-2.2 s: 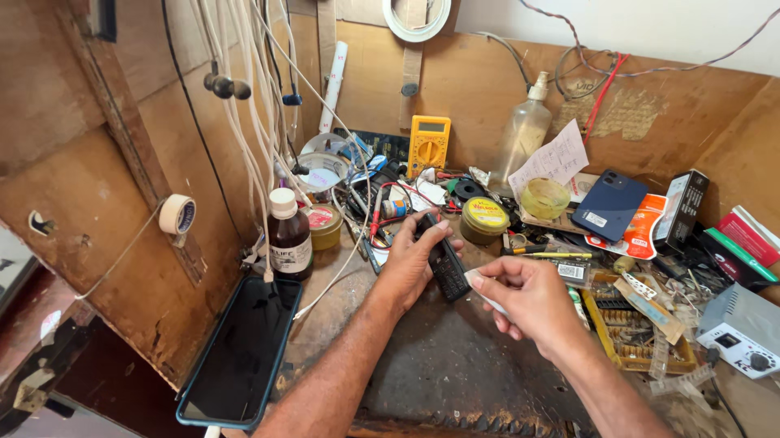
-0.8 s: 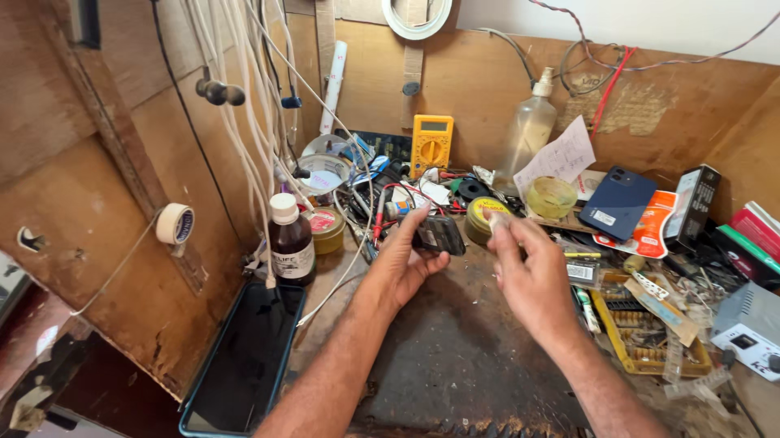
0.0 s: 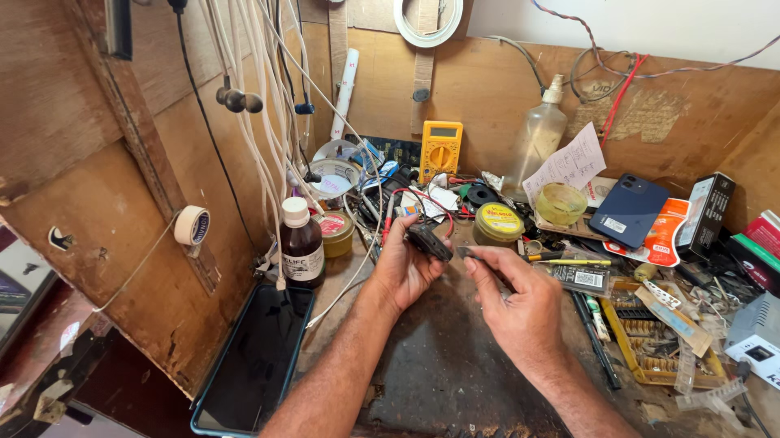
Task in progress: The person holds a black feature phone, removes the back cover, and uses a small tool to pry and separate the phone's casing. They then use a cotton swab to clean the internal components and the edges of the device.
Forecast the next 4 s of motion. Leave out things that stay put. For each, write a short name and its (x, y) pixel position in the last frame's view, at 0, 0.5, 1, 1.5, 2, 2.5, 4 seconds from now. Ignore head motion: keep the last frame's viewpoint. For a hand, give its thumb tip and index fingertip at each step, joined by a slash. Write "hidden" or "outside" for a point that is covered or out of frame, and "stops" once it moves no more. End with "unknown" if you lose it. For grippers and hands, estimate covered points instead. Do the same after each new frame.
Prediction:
black feature phone: (429, 242) (431, 243) (436, 242) (438, 240) (441, 240) (443, 240) (446, 252)
small metal pry blade with white taped handle: (483, 264) (481, 271) (474, 266) (483, 263) (483, 261) (474, 253) (497, 280)
left hand: (410, 212)/(436, 230) (412, 212)/(439, 233) (418, 215)/(444, 226) (423, 215)/(440, 229) (421, 216)/(442, 228) (421, 218)/(444, 228) (445, 232)/(431, 211)
right hand: (471, 264)/(473, 249) (463, 266)/(466, 252) (465, 265)/(469, 254) (469, 255)/(473, 244) (472, 252)/(474, 243) (473, 258)/(476, 249) (489, 279)/(489, 271)

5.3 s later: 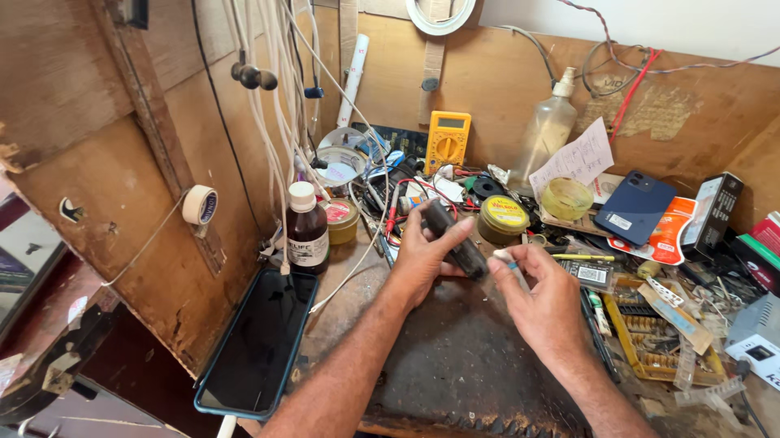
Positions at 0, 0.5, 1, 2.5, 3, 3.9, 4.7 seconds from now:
black feature phone: (455, 238) (482, 240) (461, 233) (460, 236) (458, 237) (473, 235) (478, 235)
small metal pry blade with white taped handle: (513, 269) (521, 288) (504, 267) (508, 256) (499, 261) (518, 220) (517, 222)
left hand: (463, 225)/(440, 206) (463, 228)/(478, 216) (467, 230)/(435, 197) (480, 232)/(434, 199) (472, 234)/(439, 196) (488, 257)/(471, 189) (489, 258)/(469, 193)
right hand: (493, 265)/(499, 263) (500, 258)/(505, 264) (504, 262)/(502, 247) (498, 256)/(499, 243) (492, 257)/(492, 254) (512, 219)/(514, 205) (510, 220)/(510, 209)

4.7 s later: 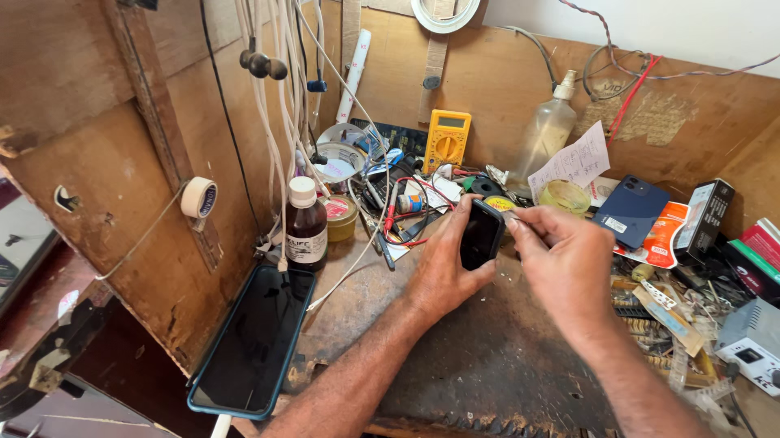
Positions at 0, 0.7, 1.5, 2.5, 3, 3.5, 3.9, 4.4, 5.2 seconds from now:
black feature phone: (480, 237) (488, 243) (492, 245) (492, 245) (492, 245) (493, 245) (494, 241) (497, 216) (466, 241)
small metal pry blade with white taped handle: (520, 225) (529, 238) (519, 225) (520, 226) (530, 229) (528, 237) (544, 232) (556, 248) (525, 255)
left hand: (491, 260)/(472, 194) (494, 267)/(479, 194) (493, 270)/(485, 196) (496, 272)/(486, 196) (495, 271)/(485, 195) (493, 274)/(489, 196) (484, 271)/(488, 194) (483, 250)/(448, 210) (461, 215)/(454, 217)
right hand: (513, 222)/(513, 212) (523, 231)/(520, 230) (515, 225)/(517, 224) (513, 221)/(518, 222) (517, 227)/(519, 223) (517, 226)/(519, 232) (505, 235)/(520, 225) (519, 241)/(525, 243) (517, 259)/(512, 246)

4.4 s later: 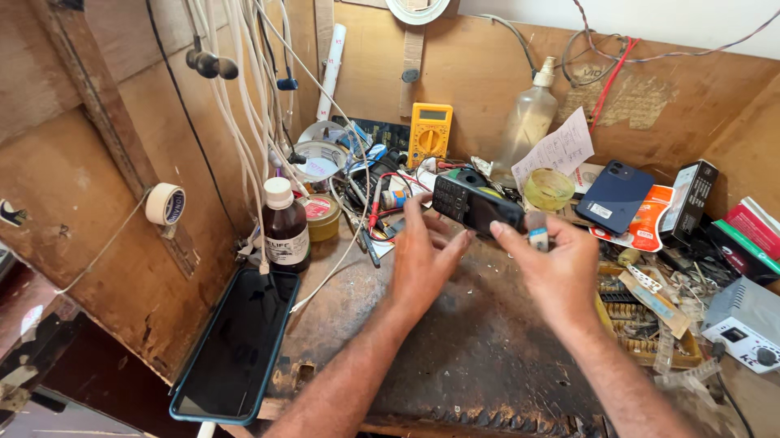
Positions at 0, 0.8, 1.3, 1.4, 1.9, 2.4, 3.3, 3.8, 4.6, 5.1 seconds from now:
black feature phone: (478, 206) (449, 232) stops
small metal pry blade with white taped handle: (537, 235) (507, 244) (497, 246) (496, 246) (494, 245) (490, 250) (485, 255) (492, 251) (489, 261) (488, 259)
left hand: (466, 241)/(430, 202) (442, 207)/(438, 209) (443, 209)/(438, 212) (443, 208)/(439, 211) (446, 208)/(435, 212) (447, 211)/(435, 212) (458, 222)/(426, 199) stops
right hand: (500, 230)/(507, 232) (499, 249)/(494, 236) (490, 246)/(491, 250) (491, 245)/(492, 250) (487, 247)/(485, 224) (486, 250)/(481, 231) (483, 256)/(477, 240) (485, 249)/(476, 237) (480, 255)/(469, 243) (484, 262)/(477, 238)

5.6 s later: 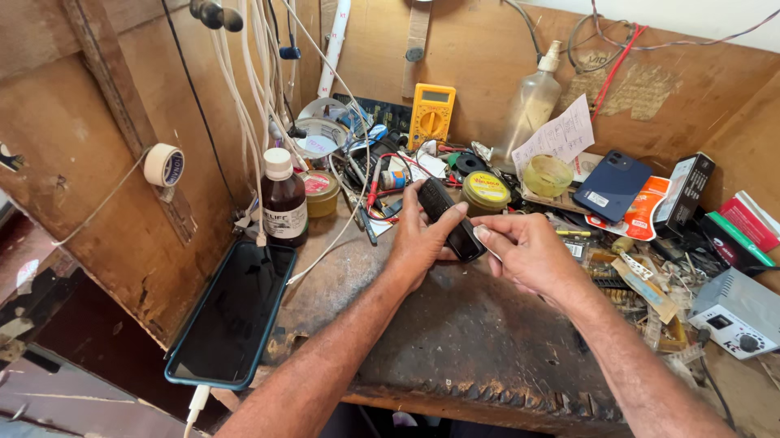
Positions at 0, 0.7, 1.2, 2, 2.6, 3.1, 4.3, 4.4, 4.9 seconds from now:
small metal pry blade with white taped handle: (487, 243) (500, 240) (499, 243) (497, 247) (499, 246) (474, 212) (463, 204) (466, 205) (486, 190)
left hand: (460, 207)/(430, 183) (463, 210)/(434, 188) (466, 210)/(432, 188) (472, 231)/(440, 183) (466, 225)/(439, 183) (470, 226)/(440, 183) (473, 226)/(440, 189) (472, 227)/(441, 188) (466, 223)/(430, 181)
right hand: (479, 237)/(467, 227) (490, 238)/(493, 229) (482, 234)/(490, 234) (479, 232)/(482, 239) (484, 232)/(486, 236) (468, 206)/(473, 204) (462, 200)/(468, 199) (461, 202)/(469, 204) (478, 184)/(487, 185)

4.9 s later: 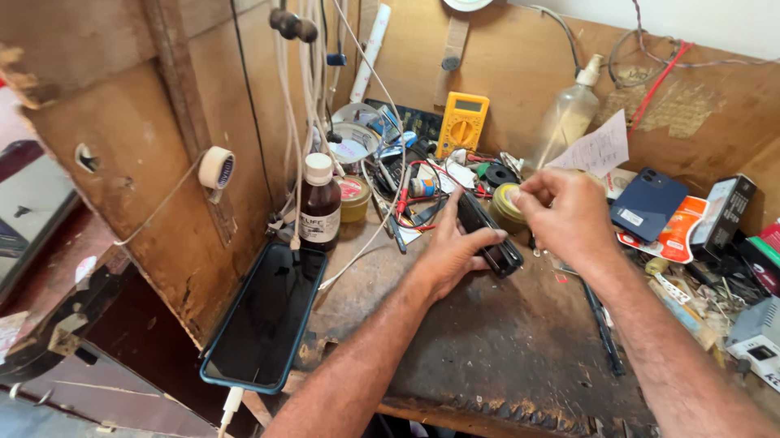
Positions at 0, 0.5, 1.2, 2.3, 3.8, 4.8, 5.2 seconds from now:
black feature phone: (489, 234) (494, 224) (503, 229) (501, 239) (500, 245) (507, 251) (509, 247)
small metal pry blade with white taped handle: (520, 204) (534, 255) (541, 254) (542, 256) (522, 274) (545, 285) hidden
left hand: (498, 236)/(460, 191) (494, 231)/(494, 193) (502, 237)/(500, 195) (485, 218)/(494, 195) (487, 216)/(513, 191) (501, 230)/(517, 198) (512, 236)/(509, 199)
right hand: (513, 198)/(522, 199) (501, 254)/(506, 263) (512, 257)/(513, 238) (502, 271)/(517, 240) (515, 284)/(521, 249) (512, 269)/(529, 238) (503, 271)/(520, 231)

